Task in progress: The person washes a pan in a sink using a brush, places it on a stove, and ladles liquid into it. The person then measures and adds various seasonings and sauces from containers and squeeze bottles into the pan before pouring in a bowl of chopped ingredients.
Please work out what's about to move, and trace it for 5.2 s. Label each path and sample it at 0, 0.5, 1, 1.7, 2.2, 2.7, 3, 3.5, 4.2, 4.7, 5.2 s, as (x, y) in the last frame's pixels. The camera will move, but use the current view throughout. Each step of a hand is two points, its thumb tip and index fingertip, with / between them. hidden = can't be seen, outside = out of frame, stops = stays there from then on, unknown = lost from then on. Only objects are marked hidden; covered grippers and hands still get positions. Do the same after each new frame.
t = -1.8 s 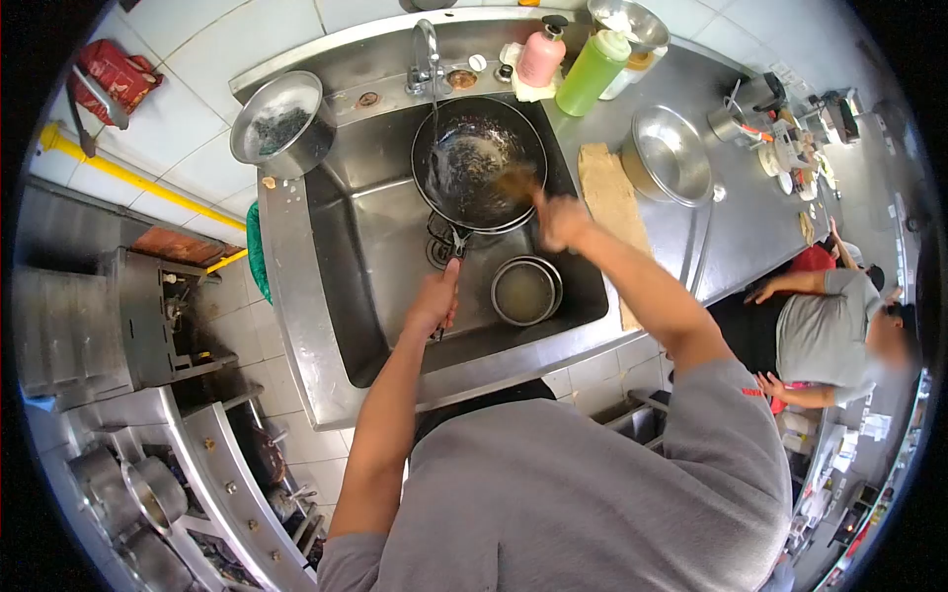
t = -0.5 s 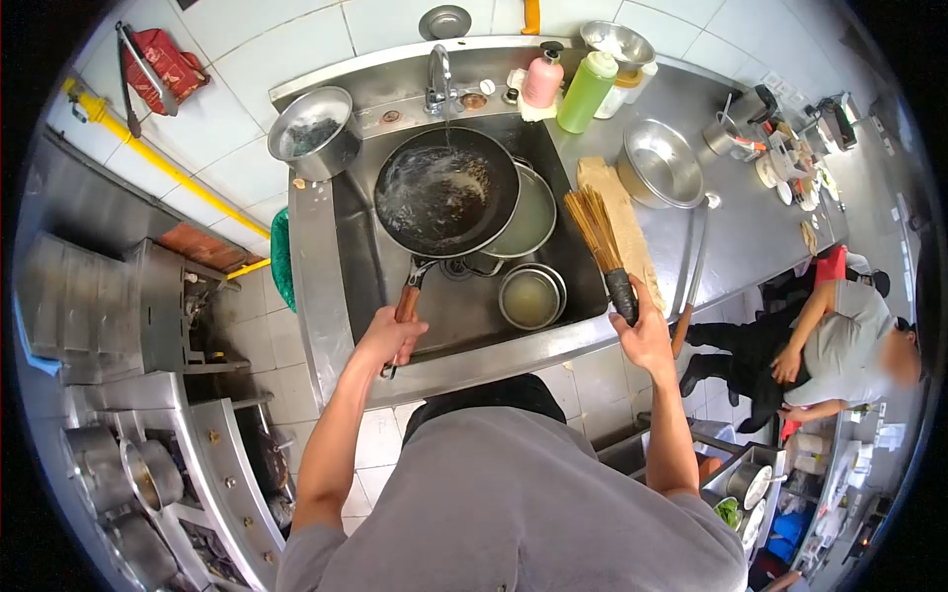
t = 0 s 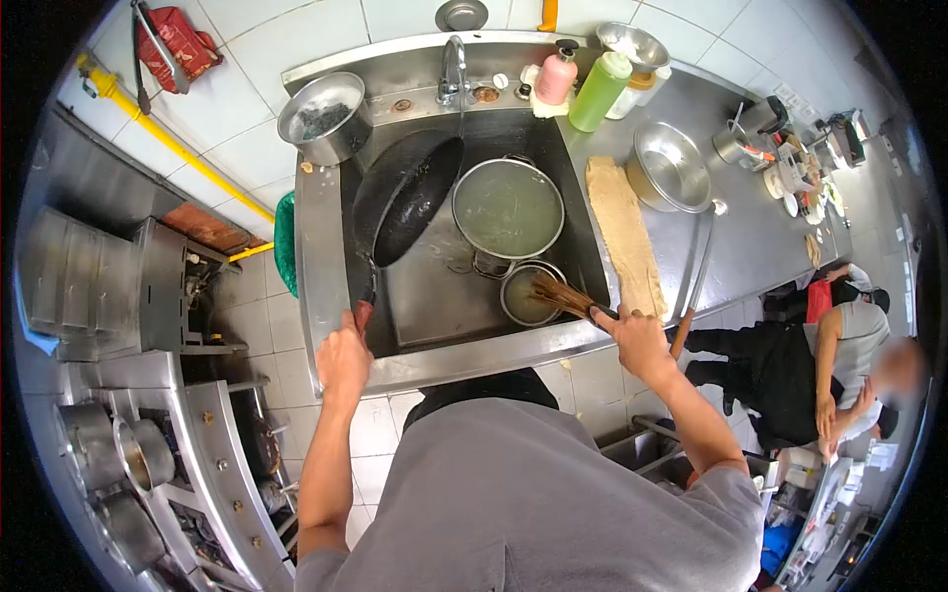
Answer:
black wok with wooden handle: (407, 198) (459, 183) (511, 198) (500, 167) stops
bamboo wok brush: (584, 305) (605, 281) (595, 225) (499, 204) (489, 185) (506, 196) (505, 216) (514, 216) (530, 187) (526, 208) (502, 218)
left hand: (356, 336)/(349, 325) (419, 324)/(402, 320) (499, 277)/(497, 305) (476, 244)/(471, 275) (475, 244)/(472, 272) (473, 246)/(472, 267) (465, 243)/(462, 264) (463, 244)/(461, 269) (459, 247)/(455, 267) (455, 250)/(449, 270) (454, 249)/(447, 270)
right hand: (629, 337)/(600, 308) (637, 335)/(640, 294) (614, 278)/(625, 238) (508, 204)/(509, 193) (495, 216)/(500, 183) (516, 222)/(516, 188) (519, 239)/(514, 205) (531, 236)/(527, 208) (545, 218)/(546, 184) (554, 242)/(541, 203) (537, 245)/(519, 208)

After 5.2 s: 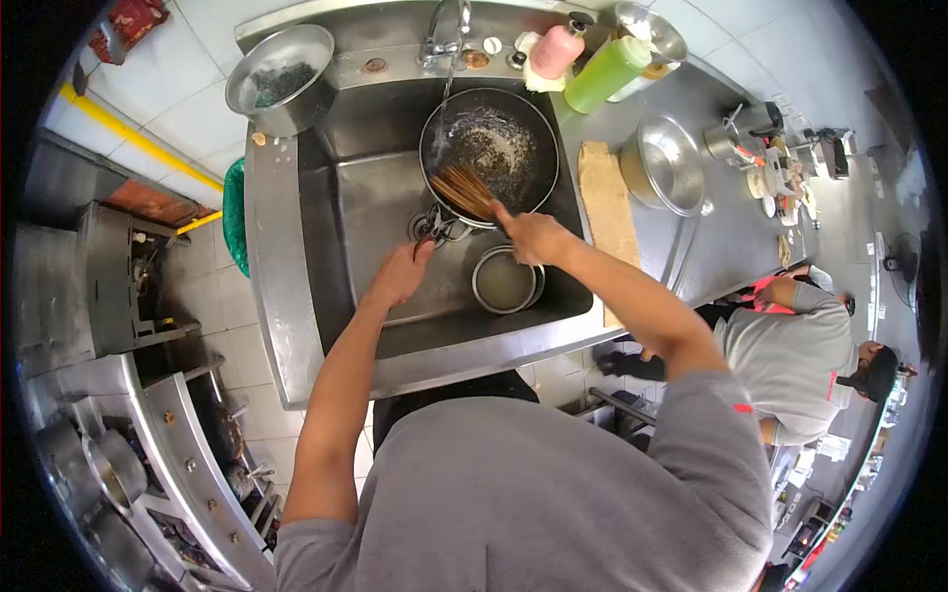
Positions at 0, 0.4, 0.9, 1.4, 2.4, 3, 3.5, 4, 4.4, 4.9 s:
black wok with wooden handle: (489, 154) (490, 156) (488, 153) (488, 158) (485, 161) (492, 158) (497, 155) (494, 158) (498, 165) (514, 169)
bamboo wok brush: (484, 204) (520, 171) (494, 190) (550, 147) (492, 146) (521, 228) (468, 159) (480, 214) (556, 176) (635, 264)
long steel ladle with wooden grip: (687, 258) (687, 258) (687, 258) (687, 258) (687, 258) (687, 258) (687, 258) (687, 258) (687, 258) (687, 280)
left hand: (431, 240)/(420, 261) (427, 238)/(416, 257) (423, 237)/(411, 252) (425, 241)/(411, 253) (430, 244)/(413, 257) (440, 246)/(427, 273) (447, 245)/(435, 274) (447, 249)/(435, 278) (446, 252)/(435, 278) (472, 276)/(453, 274)
right hand: (522, 237)/(504, 193) (555, 207)/(534, 165) (514, 208)/(496, 179) (589, 170)/(585, 165) (523, 187)/(505, 149) (553, 257)/(530, 217) (471, 172)/(476, 147) (509, 247)/(497, 207) (574, 227)/(586, 183) (666, 299)/(684, 295)

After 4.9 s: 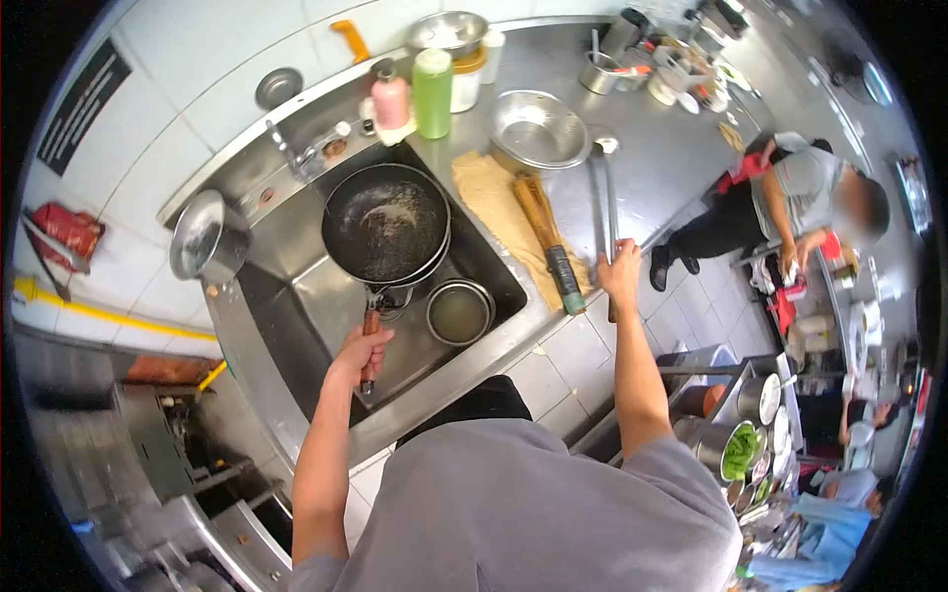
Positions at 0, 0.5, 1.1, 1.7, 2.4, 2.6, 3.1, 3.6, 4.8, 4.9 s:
black wok with wooden handle: (385, 223) (330, 226) (276, 269) (237, 287) (253, 327) (265, 347) (266, 541) outside outside outside
long steel ladle with wooden grip: (612, 222) (625, 218) (422, 247) (394, 250) (396, 219) (383, 222) (352, 344) outside outside outside
left hand: (395, 326)/(382, 331) (359, 354)/(346, 354) (314, 417)/(303, 410) (298, 443)/(280, 434) (324, 473)/(314, 474) (324, 502)/(316, 498) outside outside outside outside
right hand: (606, 252)/(622, 238) (599, 262)/(604, 261) (434, 272)/(445, 274) (421, 274)/(426, 263) (421, 257)/(419, 260) (425, 261)/(424, 242) (371, 389)/(376, 352) outside/(361, 591) outside outside

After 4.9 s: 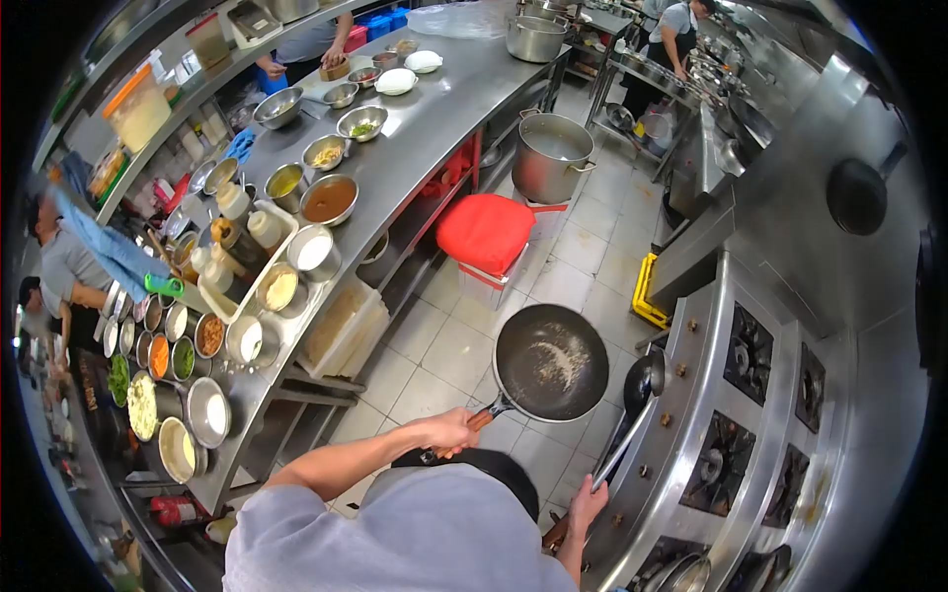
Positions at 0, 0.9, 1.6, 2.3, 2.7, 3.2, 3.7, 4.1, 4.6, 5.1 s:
black wok with wooden handle: (551, 363) (612, 201) (586, 156) (582, 150) (578, 144) (578, 133) (581, 143) (582, 147) (585, 142) (586, 129)
long steel ladle with wooden grip: (619, 448) (673, 229) (599, 151) (598, 142) (619, 121) (619, 132) (584, 143) (592, 149) (620, 123) (618, 130)
left hand: (478, 442)/(471, 436) (599, 265)/(592, 262) (609, 204)/(602, 206) (627, 193)/(623, 193) (617, 190)/(614, 191) (616, 178)/(614, 178) (627, 187)/(624, 187) (630, 192)/(626, 192) (624, 189)/(621, 189) (624, 176)/(623, 176)
right hand: (589, 474)/(587, 483) (669, 251)/(671, 260) (606, 157)/(610, 159) (603, 146)/(610, 149) (632, 130)/(638, 133) (647, 143)/(648, 141) (599, 154)/(600, 152) (598, 155)/(605, 154) (634, 133)/(638, 134) (644, 144)/(646, 143)

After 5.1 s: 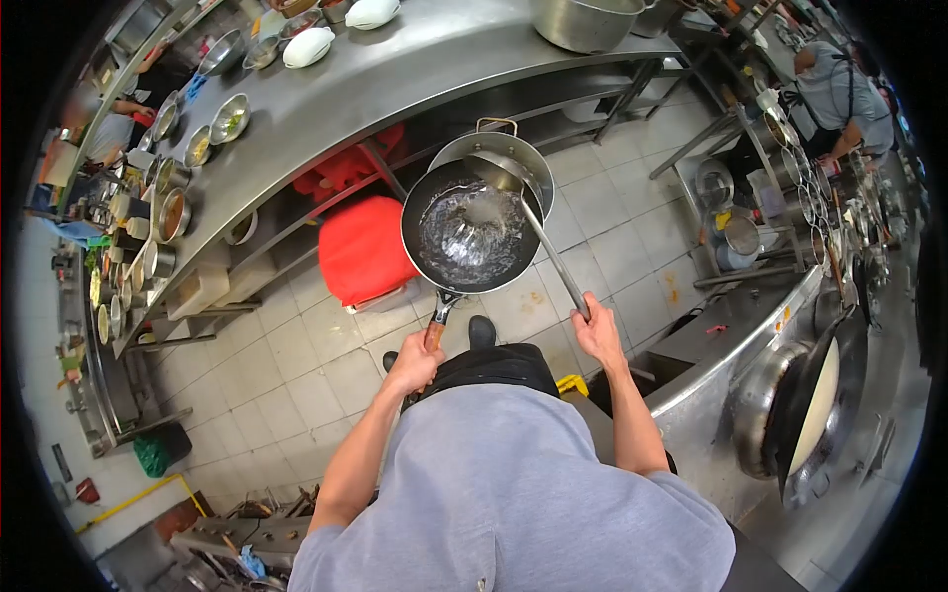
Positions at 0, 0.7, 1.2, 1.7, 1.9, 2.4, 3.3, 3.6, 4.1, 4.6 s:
black wok with wooden handle: (470, 225) (447, 258) (449, 258) (468, 228) (470, 222) (452, 237) (447, 256) (459, 243) (409, 275) (258, 350)
long steel ladle with wooden grip: (551, 253) (527, 232) (530, 231) (557, 244) (554, 246) (548, 217) (534, 221) (553, 235) (516, 269) (338, 320)
left hand: (440, 350)/(437, 348) (431, 387)/(427, 380) (427, 380)/(425, 374) (438, 348)/(435, 345) (443, 342)/(437, 338) (433, 358)/(426, 357) (429, 377)/(425, 374) (434, 364)/(429, 364) (384, 408)/(380, 402) (298, 467)/(294, 457)
right hand: (575, 309)/(585, 307) (524, 240)/(526, 244) (537, 253)/(550, 260) (568, 290)/(574, 293) (572, 305)/(581, 306) (559, 250)/(565, 246) (540, 240)/(553, 249) (562, 273)/(573, 280) (532, 341)/(543, 345) (376, 375)/(386, 376)

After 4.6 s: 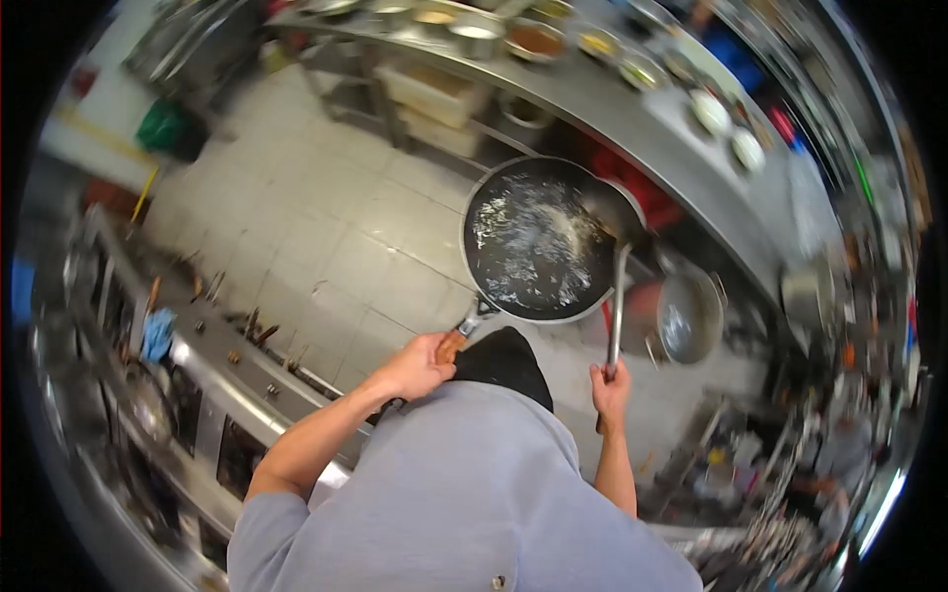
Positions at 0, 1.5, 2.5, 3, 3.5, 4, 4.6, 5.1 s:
black wok with wooden handle: (545, 240) (99, 294) (106, 324) stops
long steel ladle with wooden grip: (616, 303) (197, 144) (154, 169) (135, 180) (103, 215) (93, 238) (88, 251) (94, 271)
left hand: (452, 362)/(456, 348) (119, 263)/(118, 268) (159, 285)/(160, 275) (170, 284)/(170, 280) (168, 295)/(166, 282) (160, 307)/(159, 296) (218, 227)/(228, 226) (236, 145)/(248, 146)
right hand: (595, 363)/(604, 372) (227, 148)/(229, 145) (175, 149)/(177, 145) (157, 150)/(158, 146) (128, 186)/(129, 182) (116, 211)/(114, 210) (108, 231)/(104, 236) (112, 257)/(104, 265)

